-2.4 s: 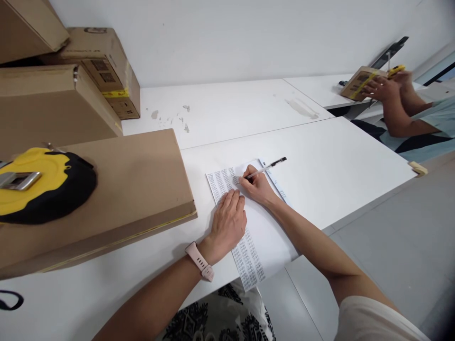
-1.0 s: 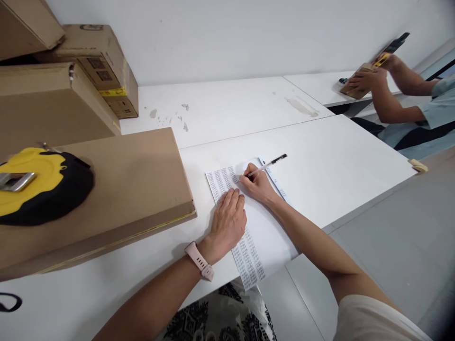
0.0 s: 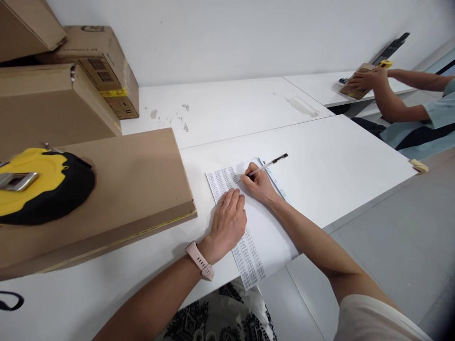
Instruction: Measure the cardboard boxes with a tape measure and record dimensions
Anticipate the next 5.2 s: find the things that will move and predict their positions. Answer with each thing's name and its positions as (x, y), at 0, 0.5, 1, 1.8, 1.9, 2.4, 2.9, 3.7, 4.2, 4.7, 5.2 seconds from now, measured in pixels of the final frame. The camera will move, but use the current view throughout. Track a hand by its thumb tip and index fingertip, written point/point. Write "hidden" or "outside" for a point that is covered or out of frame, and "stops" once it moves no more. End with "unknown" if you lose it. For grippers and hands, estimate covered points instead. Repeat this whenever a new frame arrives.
yellow and black tape measure: (40, 187) (40, 187) (40, 187) (61, 213) (92, 267) outside outside outside outside outside outside
black and clear pen: (266, 166) (269, 166) (251, 196) stops
left hand: (243, 208)/(244, 196) (243, 208)/(244, 196) (244, 209)/(250, 203) (79, 222)/(11, 183) outside/(43, 241) unknown
right hand: (241, 178)/(248, 178) (241, 174)/(248, 177) (257, 171)/(242, 161) (257, 166)/(249, 156) (239, 210)/(219, 195) outside (227, 166)/(239, 167) (170, 174)/(182, 175) (167, 179)/(182, 179) (166, 179)/(183, 180) (179, 127)/(189, 134)

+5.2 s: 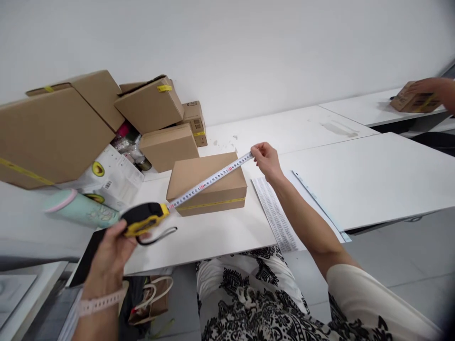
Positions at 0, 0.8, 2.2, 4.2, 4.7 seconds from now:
yellow and black tape measure: (144, 219) (264, 265) hidden hidden (246, 296)
left hand: (133, 218)/(142, 210) (272, 275)/(259, 228) unknown
right hand: (248, 148)/(252, 151) (223, 151)/(228, 153) (241, 155)/(235, 159) (222, 152)/(225, 154) (220, 153)/(225, 153)

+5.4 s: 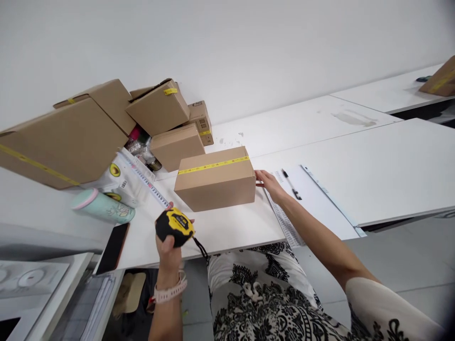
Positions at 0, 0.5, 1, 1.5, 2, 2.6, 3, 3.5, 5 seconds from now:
yellow and black tape measure: (174, 227) (165, 212) (191, 238) (168, 195) (181, 191) (182, 198) stops
cardboard box with yellow tape seam: (215, 178) (223, 190) (214, 198) stops
black and clear pen: (291, 185) (291, 185) (290, 182) (290, 180) (289, 178) (292, 176) (310, 162) (305, 166) (302, 165)
left hand: (173, 236)/(170, 212) (151, 222)/(170, 194) (179, 260)/(205, 210) (156, 194)/(173, 186) (180, 201)/(184, 183) (248, 231)/(258, 219) (304, 214)/(298, 198) (304, 208)/(293, 191) (305, 206)/(292, 190)
right hand: (256, 170)/(250, 173) (254, 178)/(254, 158) (282, 147)/(271, 143) (279, 162)/(267, 168) (285, 178)/(284, 178) (287, 171)/(287, 171) (298, 164)/(295, 159) (281, 169)/(284, 171) (283, 175)/(289, 177)

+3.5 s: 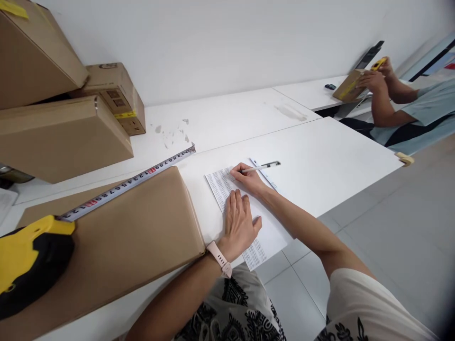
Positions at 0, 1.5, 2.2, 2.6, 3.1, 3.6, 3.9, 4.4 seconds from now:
right hand: (231, 171)/(235, 173) (234, 177)/(240, 179) stops

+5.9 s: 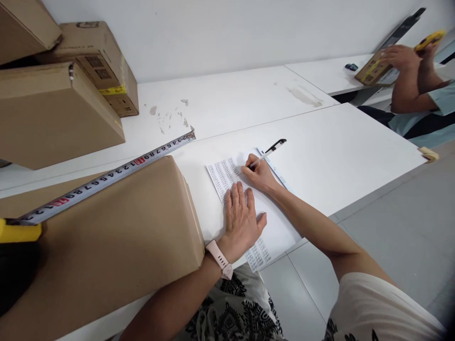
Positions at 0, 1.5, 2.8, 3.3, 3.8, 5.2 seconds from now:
yellow and black tape measure: (16, 260) outside outside outside hidden hidden
black and clear pen: (265, 154) hidden (237, 210) stops
left hand: (263, 211)/(248, 189) outside unknown
right hand: (243, 169)/(248, 169) (181, 141)/(176, 120) (146, 205)/(144, 207) (149, 201)/(145, 206) (151, 158)/(161, 155) (40, 199)/(74, 193)

